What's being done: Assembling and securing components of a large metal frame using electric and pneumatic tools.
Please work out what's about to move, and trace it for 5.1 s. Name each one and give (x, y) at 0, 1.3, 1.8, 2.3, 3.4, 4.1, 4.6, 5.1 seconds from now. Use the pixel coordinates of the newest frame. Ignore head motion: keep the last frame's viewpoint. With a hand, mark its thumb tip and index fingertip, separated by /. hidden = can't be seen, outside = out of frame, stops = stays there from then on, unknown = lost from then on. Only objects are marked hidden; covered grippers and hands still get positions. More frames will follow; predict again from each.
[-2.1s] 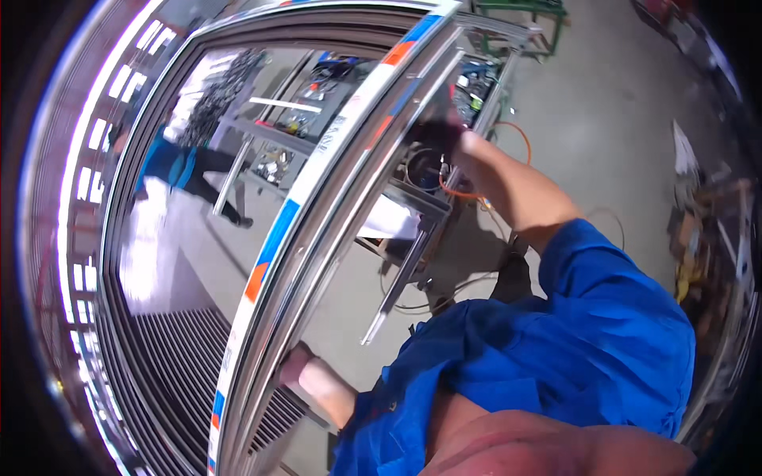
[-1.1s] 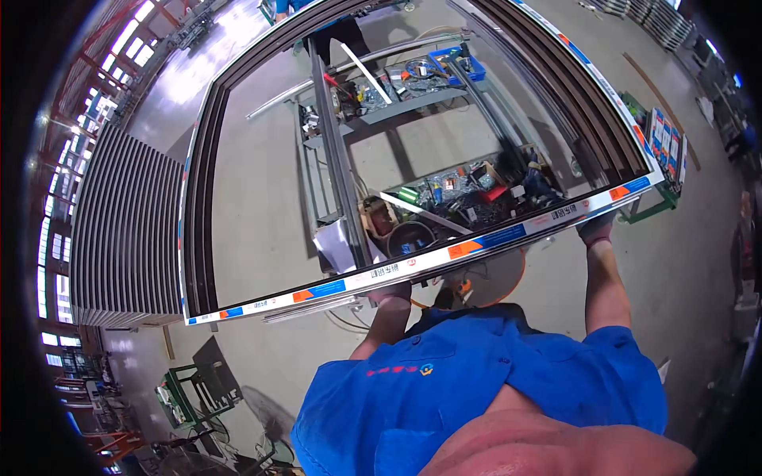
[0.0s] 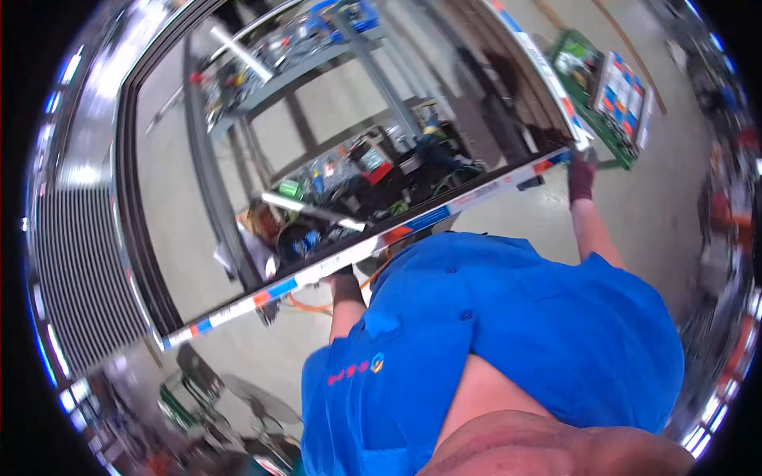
large rectangular metal window frame: (327, 125) (294, 110) stops
short white profile strip: (312, 211) (312, 211) (312, 211) (297, 185) (284, 215) (420, 161) (454, 183) (453, 186)
left hand: (325, 251)/(335, 240) (241, 256)/(239, 257) (240, 262)/(234, 259) (238, 262)/(232, 259) (300, 266)/(221, 252) (367, 198)/(357, 181) (409, 208)/(398, 203) (408, 201)/(409, 196)
right hand: (574, 149)/(586, 141) (332, 206)/(338, 202) (361, 230)/(363, 226) (343, 208)/(341, 205) (310, 192)/(285, 169) (498, 140)/(492, 122) (517, 155)/(523, 153) (520, 157)/(523, 156)

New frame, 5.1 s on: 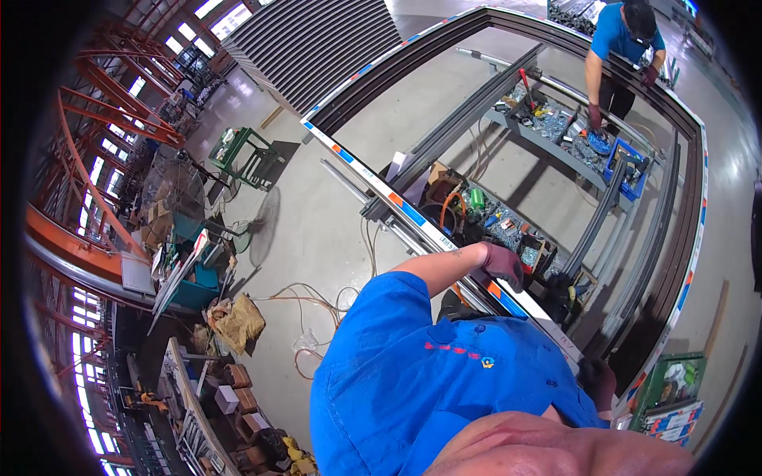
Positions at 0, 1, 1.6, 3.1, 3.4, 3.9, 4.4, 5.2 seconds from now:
short white profile strip: (542, 319) (545, 329) (548, 338) stops
yellow-headed mallet: hidden hidden hidden (489, 246) (489, 246) (494, 244) (498, 241) (530, 246)
left hand: (518, 288)/(519, 288) (514, 298)/(513, 293) (506, 315)/(517, 298) (450, 212)/(445, 207) (453, 215)/(448, 211) (452, 219)/(447, 212) (454, 219)/(446, 214) (520, 273)/(534, 247)
right hand: (586, 361)/(588, 366) (571, 371)/(587, 356) (572, 372)/(588, 360) (488, 283)/(489, 282) (485, 266)/(484, 279) (479, 274)/(480, 272) (502, 250)/(505, 261) (528, 286)/(538, 274)

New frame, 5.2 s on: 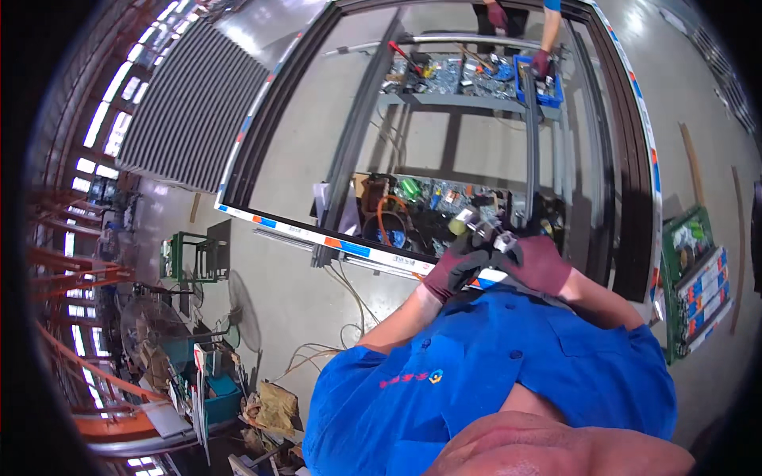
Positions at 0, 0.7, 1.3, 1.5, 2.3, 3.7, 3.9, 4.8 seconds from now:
yellow-headed mallet: (479, 231) (462, 248) (455, 247) (445, 246) (515, 216) (491, 227) (502, 203) (505, 224)
small aluminium profile block: (486, 234) (447, 296) (424, 311) (416, 311) (453, 249) (459, 261) stops
left hand: (484, 256)/(484, 220) (436, 307)/(447, 267) (426, 328)/(426, 292) (419, 321)/(420, 292) (448, 246)/(457, 236) (458, 272)/(465, 256) stops
right hand: (498, 262)/(502, 243) (501, 267)/(490, 242) (477, 226)/(471, 226) (466, 226)/(462, 222) (552, 240)/(560, 227) (531, 256)/(517, 239) (534, 246)/(523, 222) (534, 254)/(526, 241)

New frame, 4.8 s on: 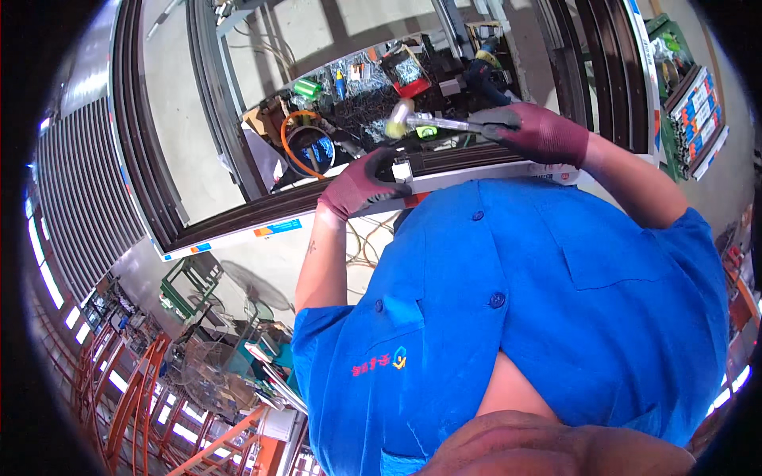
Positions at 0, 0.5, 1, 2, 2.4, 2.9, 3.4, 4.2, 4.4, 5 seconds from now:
yellow-headed mallet: (438, 123) (434, 140) (428, 150) hidden hidden hidden hidden hidden hidden hidden
small aluminium profile block: (401, 170) (370, 86) (385, 103) (381, 82) hidden hidden hidden hidden hidden hidden
blue electric drill: (483, 75) (483, 75) (483, 75) (483, 75) (490, 91) (487, 84) (470, 65) (431, 50) (419, 47) (421, 82)
left hand: (403, 188)/(400, 156) (349, 101)/(370, 87) (381, 107)/(383, 89) (373, 93)/(362, 88) (483, 81)/(463, 76) (472, 82)/(468, 78) (460, 56)/(460, 64) (329, 179)/(317, 175) (329, 187)/(318, 183) (330, 183)/(322, 177)
right hand: (495, 134)/(477, 114) (501, 164)/(479, 128) (483, 160)/(472, 142) (558, 130)/(561, 124) (557, 140)/(562, 131) (555, 134)/(561, 126) (515, 127)/(534, 90) (446, 59)/(424, 43) (438, 32)/(427, 38) (409, 35)/(418, 68)

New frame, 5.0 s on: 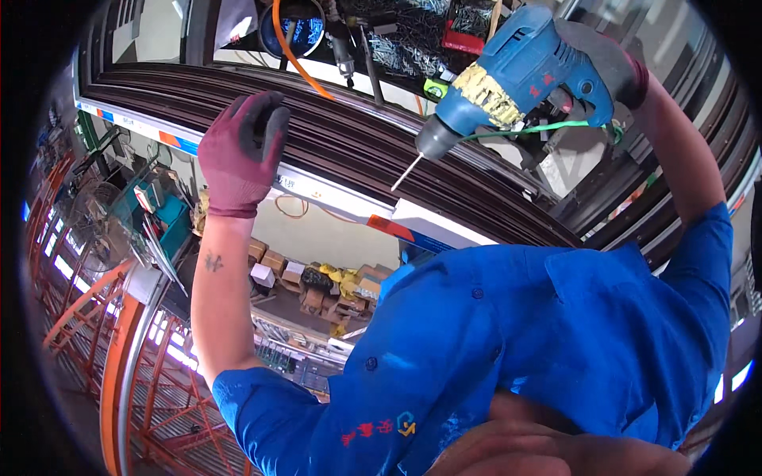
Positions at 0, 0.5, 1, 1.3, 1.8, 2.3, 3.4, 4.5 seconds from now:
blue electric drill: (512, 77) (496, 75) (489, 73) (480, 71) (471, 74) (469, 58) (470, 86) (593, 90)
right hand: (557, 18)/(520, 52) (524, 30)/(518, 95) (519, 28)/(504, 82) (521, 35)/(502, 48) (499, 39)/(507, 88) (489, 28)/(466, 49) (548, 98)/(521, 55) (586, 107)/(588, 81)

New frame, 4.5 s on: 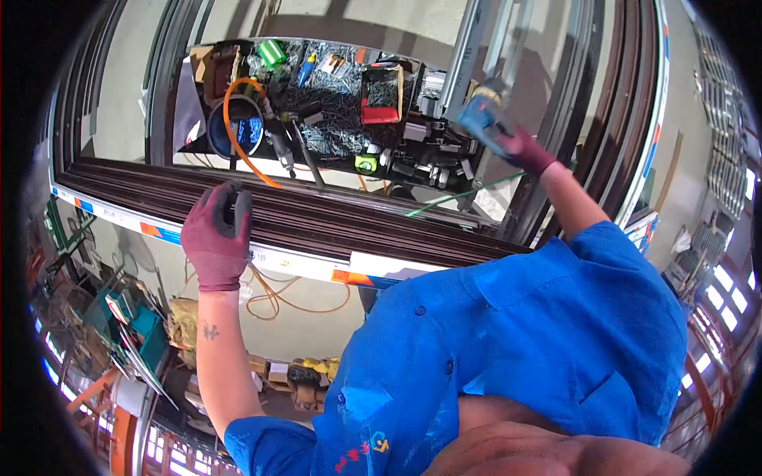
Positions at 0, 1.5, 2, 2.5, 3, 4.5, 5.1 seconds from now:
left hand: (245, 200)/(234, 187) (260, 213)/(265, 178) (205, 175)/(237, 162) (269, 161)/(284, 123) (254, 189)/(271, 174) (270, 284)/(284, 272) (234, 204)/(240, 177)
right hand: (489, 134)/(485, 111) outside (316, 47)/(294, 44) (301, 168)/(301, 150) (289, 234)/(285, 215) (299, 258)/(317, 196) (301, 227)/(319, 170)

